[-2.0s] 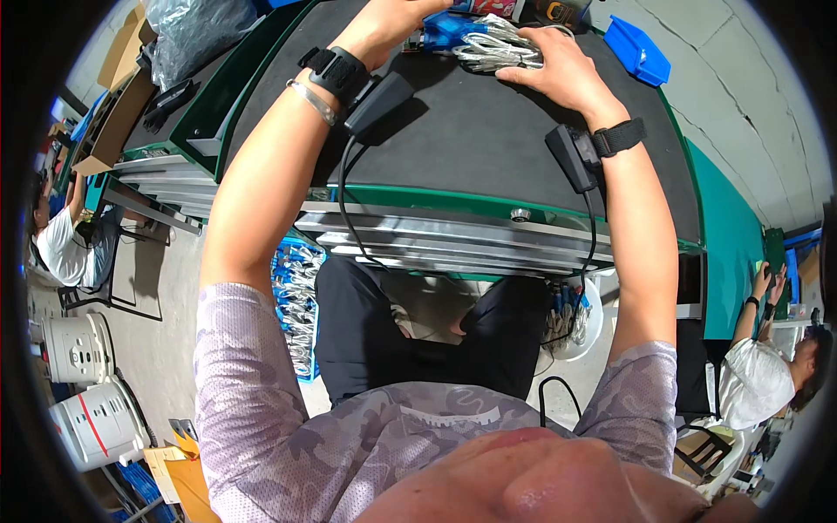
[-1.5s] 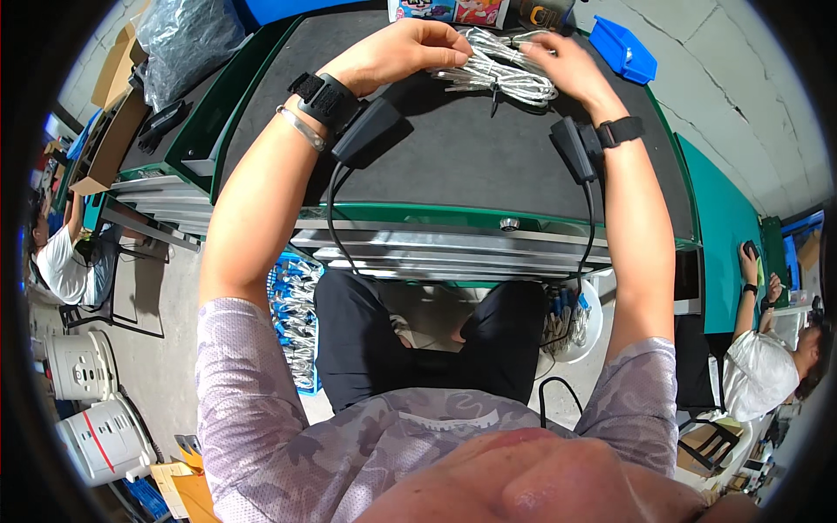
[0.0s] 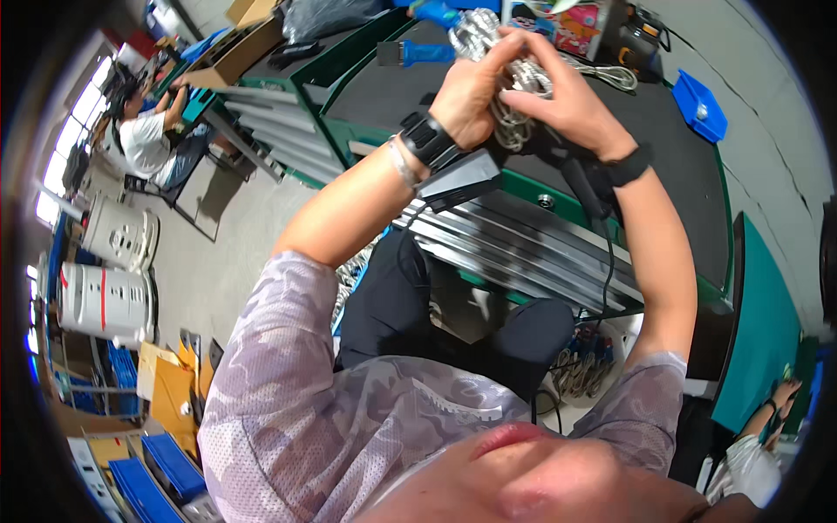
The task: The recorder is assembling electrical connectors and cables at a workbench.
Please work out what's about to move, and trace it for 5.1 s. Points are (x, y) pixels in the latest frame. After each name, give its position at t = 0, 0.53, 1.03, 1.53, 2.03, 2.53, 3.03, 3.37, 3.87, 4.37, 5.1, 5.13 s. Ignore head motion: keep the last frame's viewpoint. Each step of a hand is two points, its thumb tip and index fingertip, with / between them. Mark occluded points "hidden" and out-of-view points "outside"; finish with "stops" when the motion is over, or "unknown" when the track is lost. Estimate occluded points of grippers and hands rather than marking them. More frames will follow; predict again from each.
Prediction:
bunch of coiled silver cables with blue plugs: (497, 72) (257, 207) (330, 271) (348, 278) (355, 268) hidden hidden hidden hidden hidden hidden hidden
coiled silver cable with blue plug: (599, 73) (599, 73) (599, 73) (599, 73) (599, 73) (599, 73) (599, 73) (569, 65) (599, 77) (576, 88) stops
left hand: (509, 44)/(523, 52) (244, 189)/(254, 185) (342, 261)/(342, 269) (365, 283)/(360, 283) (372, 277)/(372, 282) (291, 136)/(295, 127) (503, 17)/(507, 14) (519, 29)/(522, 27) (555, 37)/(557, 53) (546, 30)/(557, 41) stops
right hand: (511, 96)/(507, 36) (519, 108)/(509, 93) (551, 113)/(543, 96) (554, 110)/(555, 100) (542, 103)/(553, 97) (509, 111)/(512, 103) (588, 90)/(593, 77) (591, 83)/(585, 65) (576, 70)/(582, 68) (568, 62)/(559, 54) (560, 63)/(567, 45) (560, 64)/(567, 45)

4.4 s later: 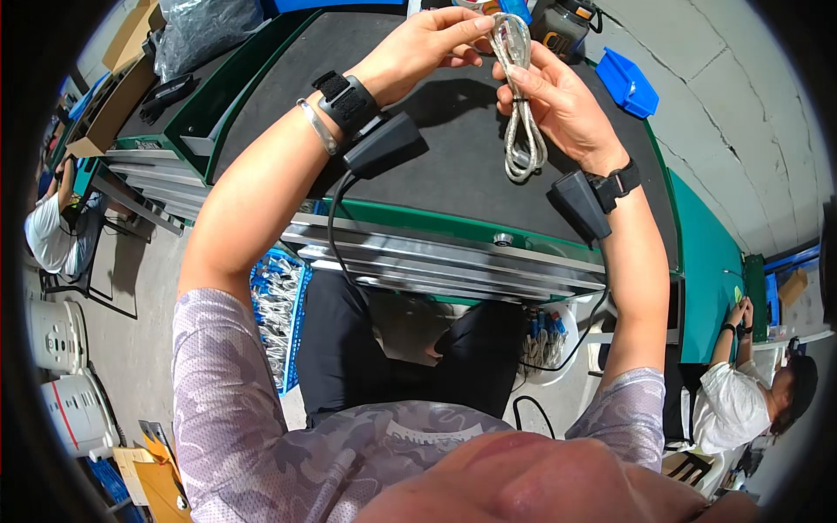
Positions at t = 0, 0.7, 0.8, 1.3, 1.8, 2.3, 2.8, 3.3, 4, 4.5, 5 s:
coiled silver cable with blue plug: (519, 94) (514, 94) (514, 93) (517, 89) (515, 89) (532, 96) (525, 54) (600, 84) (589, 67) (594, 52) (577, 64)
small green terminal adapter board: hidden hidden hidden hidden hidden outside (455, 21) (494, 56) (485, 46) (497, 40) (501, 42)
left hand: (483, 25)/(490, 36) (488, 26)/(493, 34) (490, 28)/(495, 35) (494, 29)/(498, 32) (484, 22)/(488, 32) outside (466, 23)/(466, 31) (497, 65)/(497, 55) (484, 43)/(486, 49) (485, 31)/(501, 40) (482, 28)/(507, 29)
right hand: (517, 68)/(498, 54) (504, 68)/(506, 42) (503, 68)/(505, 42) (529, 49)/(506, 43) (523, 54)/(503, 47) (528, 71)/(511, 61) (507, 60)/(479, 85) (544, 46)/(507, 38) (555, 37)/(526, 35) (588, 38)/(553, 35) (571, 42)/(526, 36)

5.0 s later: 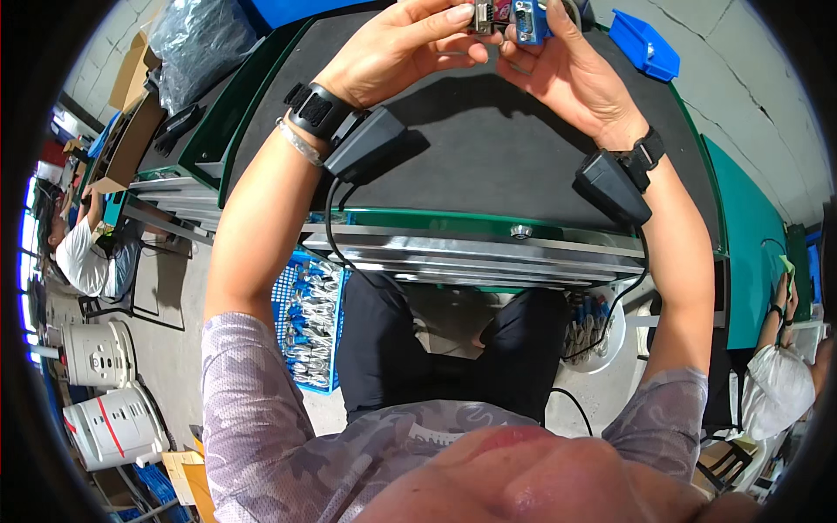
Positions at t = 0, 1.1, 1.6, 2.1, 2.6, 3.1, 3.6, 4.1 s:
coiled silver cable with blue plug: (543, 20) (536, 28) (538, 26) (545, 20) (576, 18) (577, 34) (581, 40) (562, 19)
small green terminal adapter board: (483, 17) (498, 29) (499, 30) (499, 26) (496, 24) (488, 26) (490, 31) (483, 16)
left hand: (458, 7)/(488, 3) (470, 19)/(500, 12) (473, 19)/(499, 13) (477, 18)/(495, 13) (478, 19)/(487, 12) (475, 24)/(475, 22) (480, 25)/(475, 25) (508, 39)/outside
right hand: (561, 4)/(512, 6) (556, 3)/(496, 15) (555, 2)/(497, 11) (555, 3)/(506, 10) (537, 5)/(517, 17) (516, 14)/(510, 30) (515, 17)/(501, 28) (547, 3)/(509, 14)

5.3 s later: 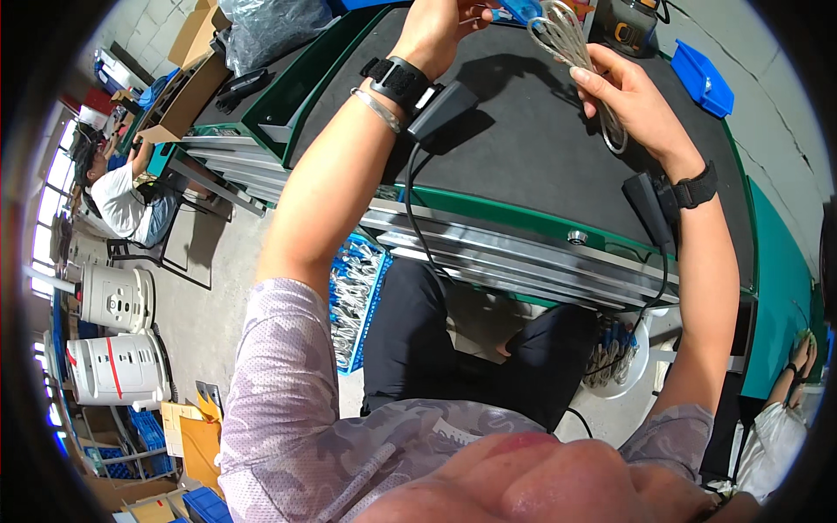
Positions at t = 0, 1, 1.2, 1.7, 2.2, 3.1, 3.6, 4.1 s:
coiled silver cable with blue plug: (582, 68) (598, 77) (599, 82) (603, 92) (604, 91) (593, 99) stops
small green terminal adapter board: hidden outside outside outside outside (486, 5) hidden hidden
left hand: outside outside outside outside outside outside/(469, 11) outside/(467, 10) outside/(474, 12)
right hand: (571, 74)/(563, 64) (596, 46)/(559, 47) (595, 52)/(560, 52) (587, 58)/(561, 64) (587, 58)/(559, 63) (581, 61)/(559, 77) (592, 51)/(574, 78) (591, 51)/(567, 78)

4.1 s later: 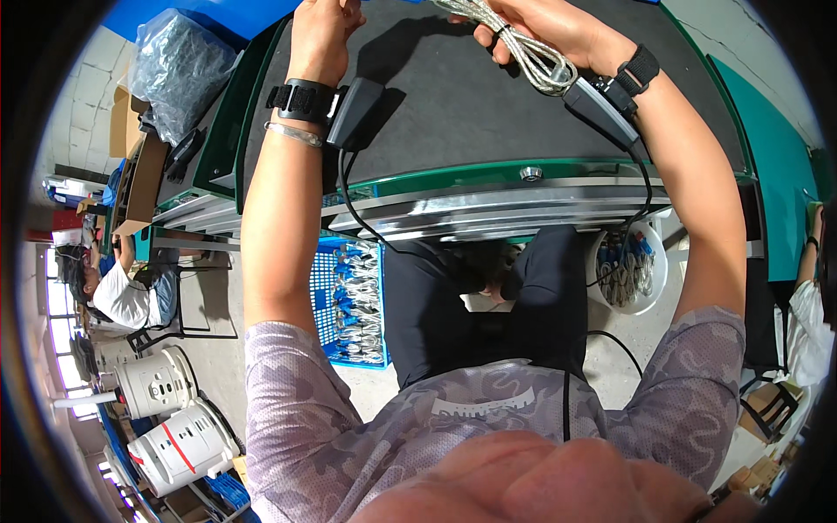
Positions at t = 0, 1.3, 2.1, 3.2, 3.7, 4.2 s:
coiled silver cable with blue plug: (505, 31) (504, 8) (494, 18) (470, 18) (471, 15) outside
left hand: outside outside outside outside outside outside/(386, 2)
right hand: outside/(468, 19) (499, 19)/(494, 6) (488, 12)/(465, 10) outside (505, 10)/(495, 9) outside

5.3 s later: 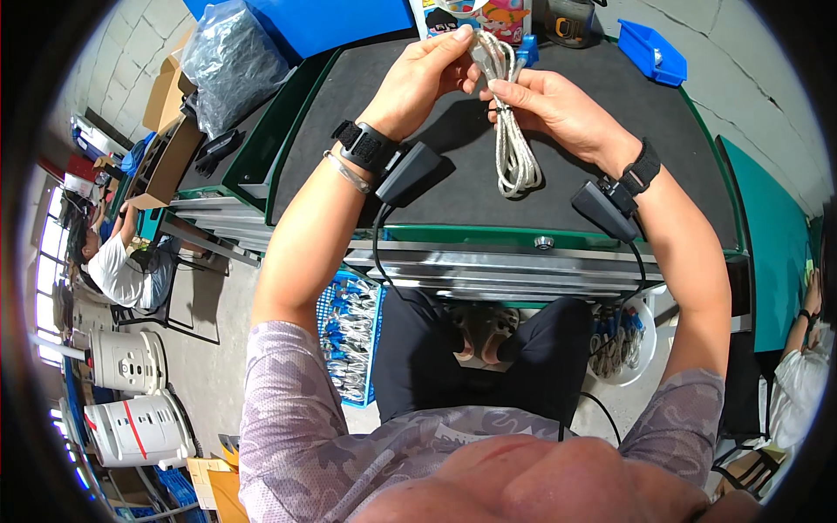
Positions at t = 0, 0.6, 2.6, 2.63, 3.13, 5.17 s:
coiled silver cable with blue plug: (506, 111) (512, 102) (519, 98) (522, 99) (504, 122) hidden
left hand: (464, 33)/(493, 56) (457, 26)/(490, 44) (443, 22)/(477, 46) (443, 22)/(478, 45) (442, 32)/(457, 51) unknown
right hand: (494, 82)/(476, 98) (504, 69)/(488, 91) (503, 66)/(495, 78) (503, 67)/(496, 78) (509, 143)/(498, 113) (601, 364)/(610, 359)

